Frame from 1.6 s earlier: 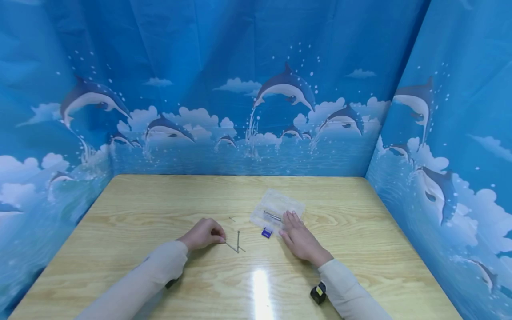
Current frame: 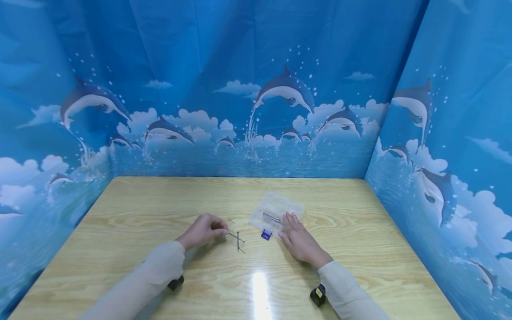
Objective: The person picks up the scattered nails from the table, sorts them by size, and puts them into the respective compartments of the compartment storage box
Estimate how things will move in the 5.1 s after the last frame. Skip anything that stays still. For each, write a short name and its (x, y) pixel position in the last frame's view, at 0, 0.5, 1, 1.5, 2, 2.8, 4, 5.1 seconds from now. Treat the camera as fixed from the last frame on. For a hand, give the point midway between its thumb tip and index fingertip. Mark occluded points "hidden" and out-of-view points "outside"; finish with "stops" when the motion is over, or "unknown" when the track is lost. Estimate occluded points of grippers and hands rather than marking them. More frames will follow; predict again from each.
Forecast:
long metal nail: (236, 236) (249, 218) (259, 211) (269, 211) (270, 213) (273, 216) hidden hidden
left hand: (227, 232) (239, 216) (250, 208) (260, 208) (263, 210) (265, 212) (249, 216) (238, 234)

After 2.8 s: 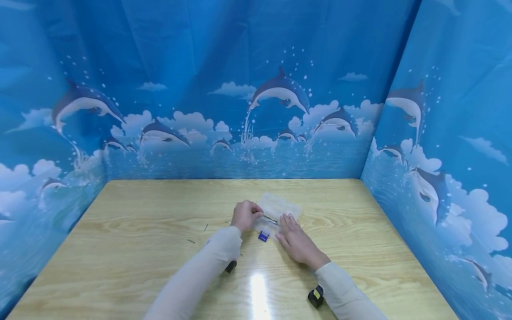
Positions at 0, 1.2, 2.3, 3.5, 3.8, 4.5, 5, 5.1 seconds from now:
long metal nail: (235, 243) (235, 243) (235, 243) (236, 245) (236, 246) (231, 245) (240, 221) (243, 215)
left hand: (262, 214) (245, 218) (235, 236) (235, 236) (234, 237) (230, 235) (233, 215) (235, 211)

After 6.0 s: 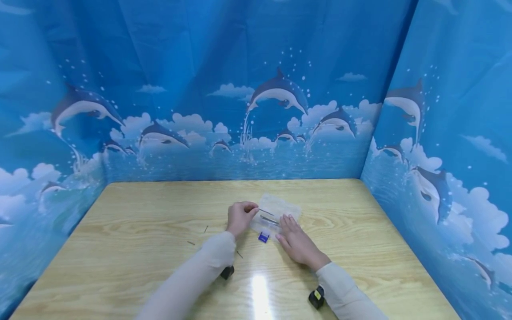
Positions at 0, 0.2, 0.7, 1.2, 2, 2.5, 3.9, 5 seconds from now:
left hand: (257, 207) (261, 210) (263, 215) (263, 214) (246, 210) (216, 220) (187, 242) (188, 242)

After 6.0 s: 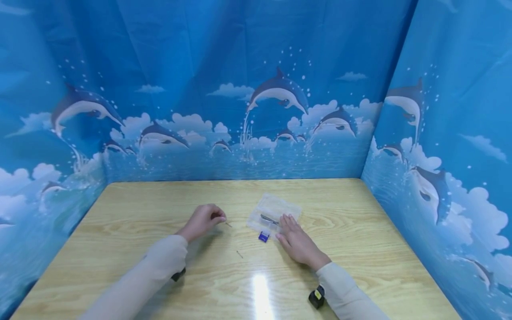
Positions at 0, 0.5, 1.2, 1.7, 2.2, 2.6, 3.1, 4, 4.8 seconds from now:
short thin nail: (228, 220) (250, 215) (257, 223) stops
left hand: (225, 220) (246, 216) (256, 220) (255, 220) (254, 221) (246, 223) (234, 236) (236, 253) (238, 253)

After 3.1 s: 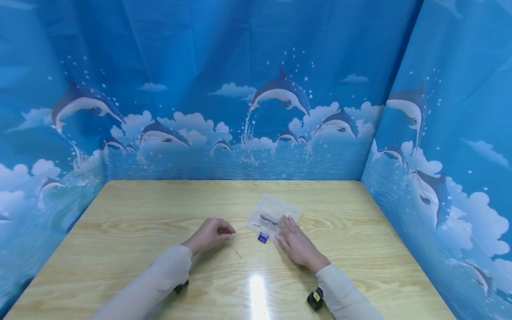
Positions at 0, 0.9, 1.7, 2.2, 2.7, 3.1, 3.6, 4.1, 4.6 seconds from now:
short thin nail: (238, 254) (238, 254) (239, 255) (240, 247) (248, 225) (255, 219) (257, 222) (256, 223) hidden
left hand: (234, 236) (236, 253) (237, 254) (237, 244) (245, 224) (252, 217) (255, 221) (255, 221) (251, 218)

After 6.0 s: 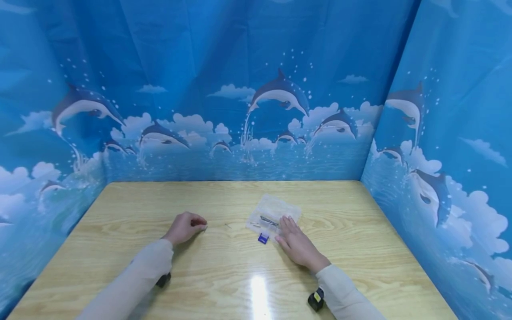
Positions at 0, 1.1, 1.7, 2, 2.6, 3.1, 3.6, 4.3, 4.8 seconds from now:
short thin nail: (206, 229) (204, 229) (206, 229) (206, 228) (233, 216) (256, 218) (258, 222) (259, 225) hidden
left hand: (204, 226) (203, 229) (203, 229) (203, 229) (229, 217) (252, 220) (257, 223) (257, 223) (250, 218)

